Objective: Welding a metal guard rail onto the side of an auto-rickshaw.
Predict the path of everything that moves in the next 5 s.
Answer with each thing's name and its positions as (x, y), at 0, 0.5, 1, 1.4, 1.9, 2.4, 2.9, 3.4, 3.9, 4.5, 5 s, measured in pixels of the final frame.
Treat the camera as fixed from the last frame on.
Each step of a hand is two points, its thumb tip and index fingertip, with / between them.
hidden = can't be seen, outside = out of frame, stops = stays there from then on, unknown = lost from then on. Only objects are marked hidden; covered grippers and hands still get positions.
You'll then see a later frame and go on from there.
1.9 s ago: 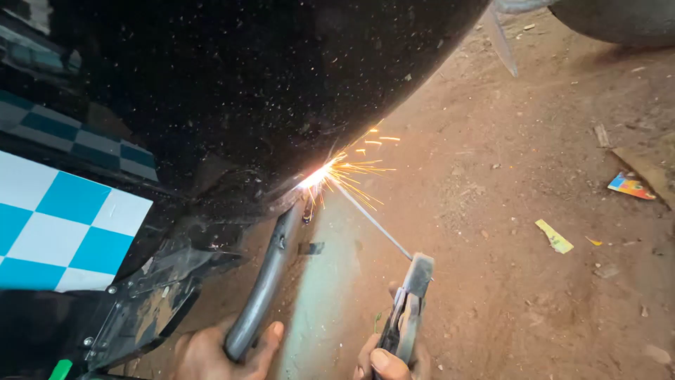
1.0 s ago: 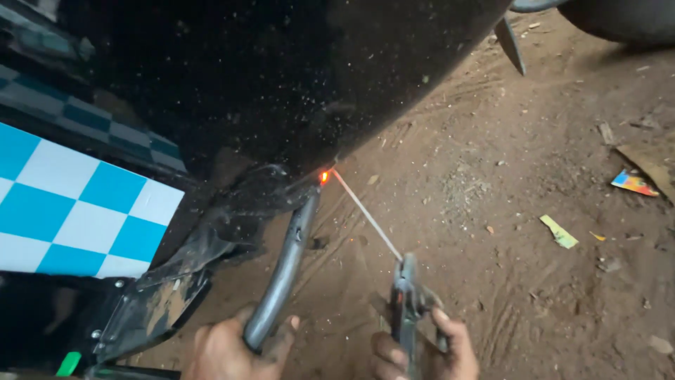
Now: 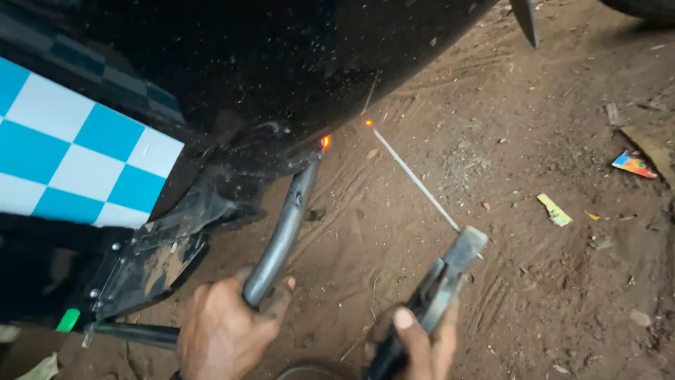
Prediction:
welding electrode holder with rod: (438, 293) (412, 297) (414, 307) (413, 317) (410, 308) (405, 291) (402, 281) (410, 277) (407, 276) (413, 272) (404, 272)
left hand: (291, 283)/(263, 293) (298, 287)/(263, 306) (300, 283)/(264, 304) (300, 266)/(269, 258) (297, 254)/(270, 252) (293, 264)/(269, 262) (294, 256)/(264, 253) (293, 262)/(269, 258) (299, 260)/(270, 260) (294, 268)/(269, 275) (292, 268)/(258, 269)
right hand: (402, 312)/(442, 276) (374, 322)/(392, 291) (383, 318)/(395, 304) (388, 321)/(397, 298) (385, 318)/(393, 305) (378, 302)/(389, 292) (366, 295)/(386, 267) (380, 292)/(392, 273) (375, 292)/(388, 275) (386, 282)/(393, 276) (375, 286)/(384, 273)

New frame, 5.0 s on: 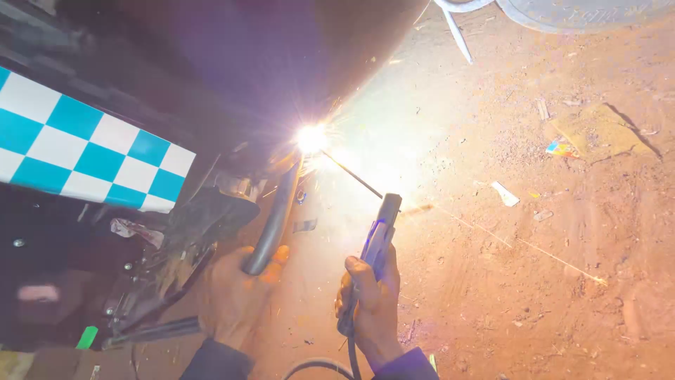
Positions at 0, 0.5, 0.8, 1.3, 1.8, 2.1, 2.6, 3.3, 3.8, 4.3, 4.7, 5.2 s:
welding electrode holder with rod: (377, 247) (378, 251) (373, 250) (374, 249) (376, 247) (376, 248) (382, 247) (379, 246) (381, 239) (381, 237) (389, 233) (381, 231)
left hand: (286, 255)/(258, 262) (282, 259)/(265, 269) (282, 257)/(264, 268) (284, 257)/(264, 264) (284, 263)/(267, 273) (287, 261)/(267, 270) (287, 262)/(269, 271) (287, 265)/(271, 267) (289, 257)/(271, 266) (291, 251)/(271, 259) (292, 255)/(274, 267) (291, 254)/(271, 267)
right hand: (353, 259)/(362, 251) (355, 258)/(362, 256) (351, 262)/(360, 254) (351, 260)/(361, 256) (355, 255)/(362, 255) (354, 256)/(362, 258) (361, 252)/(368, 253) (359, 253)/(366, 251) (361, 247)/(367, 239) (359, 246)/(368, 243) (367, 239)/(375, 240) (359, 240)/(367, 238)

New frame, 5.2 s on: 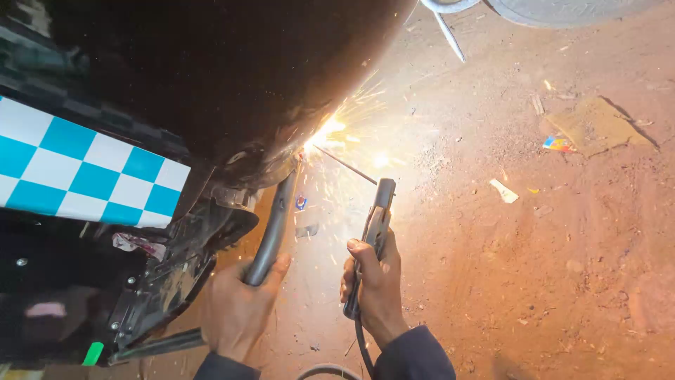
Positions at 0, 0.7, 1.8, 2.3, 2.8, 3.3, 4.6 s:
welding electrode holder with rod: (374, 232) (373, 234) (368, 244) (372, 245) (370, 244) (369, 249) (365, 249)
left hand: (286, 261)/(266, 276) (285, 266)/(270, 283) (284, 268)/(266, 280) (283, 267)/(266, 278) (287, 267)/(268, 273) (281, 272)/(264, 283) (275, 281)/(260, 284)
right hand: (353, 242)/(361, 240) (354, 241)/(360, 239) (347, 254)/(354, 247) (350, 258)/(363, 238) (346, 258)/(348, 268) (347, 259)/(355, 246) (341, 261)/(349, 259)

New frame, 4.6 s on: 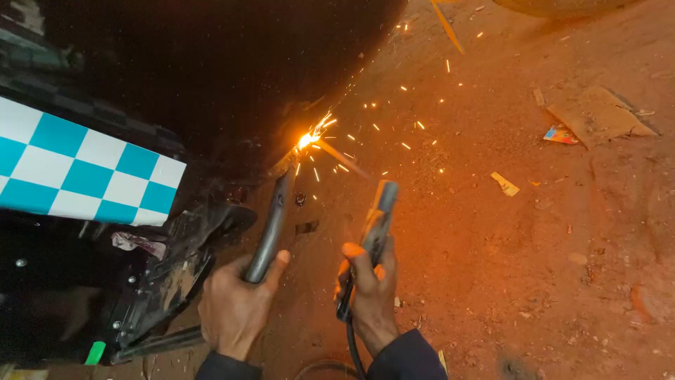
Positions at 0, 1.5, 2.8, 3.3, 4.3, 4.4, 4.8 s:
welding electrode holder with rod: (372, 234) (365, 238) (390, 281) (350, 253) (345, 244) (353, 244) (352, 242)
right hand: (348, 246)/(356, 244) (338, 251)/(352, 245) (405, 252)/(382, 259) (315, 272)/(343, 251) (316, 267)/(333, 249) (319, 266)/(336, 255) (319, 267)/(337, 246)

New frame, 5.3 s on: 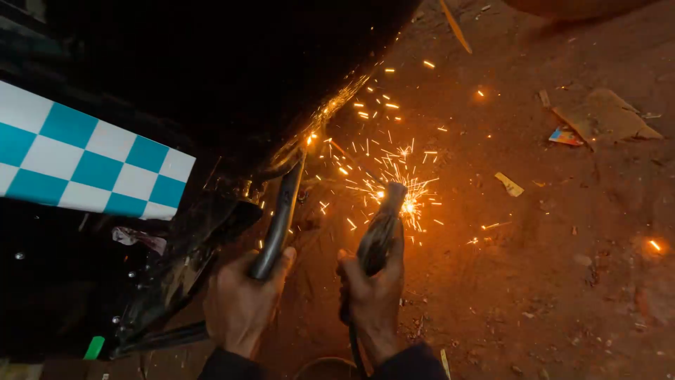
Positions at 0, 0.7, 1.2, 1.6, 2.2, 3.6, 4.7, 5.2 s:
welding electrode holder with rod: (380, 236) (367, 233) (364, 231) (365, 236) (367, 241) (378, 250) outside outside
left hand: (290, 251)/(276, 275) (290, 251)/(268, 256) (287, 252)/(265, 257) (286, 254)/(267, 266) (277, 273)/(267, 271) (286, 263)/(271, 293) (284, 259)/(262, 238) outside
right hand: (342, 254)/(382, 214) (333, 254)/(366, 214) (333, 249)/(363, 212) (335, 255)/(364, 223) (332, 262)/(362, 228) (335, 268)/(358, 248) outside outside

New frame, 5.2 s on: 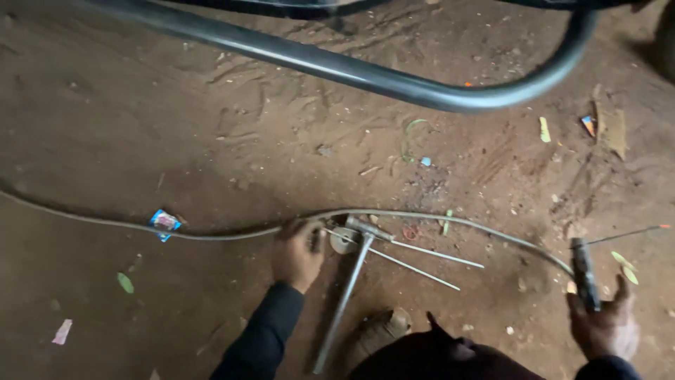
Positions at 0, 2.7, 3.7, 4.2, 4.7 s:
welding electrode holder with rod: (585, 280) (570, 183) (532, 167) (532, 167) hidden
small flat metal strip: hidden outside (499, 13) (539, 25) (533, 7)
metal-handled hammer: (351, 280) (351, 280) (340, 157) (477, 128) (477, 128)
left hand: (317, 229)/(315, 223) outside (507, 9)/(496, 13) (550, 8)/(533, 10) outside/(531, 10)
right hand: (568, 298)/(622, 282) (552, 177)/(542, 172) (339, 177)/(350, 156) (496, 97)/(514, 65) (525, 44)/(533, 20)

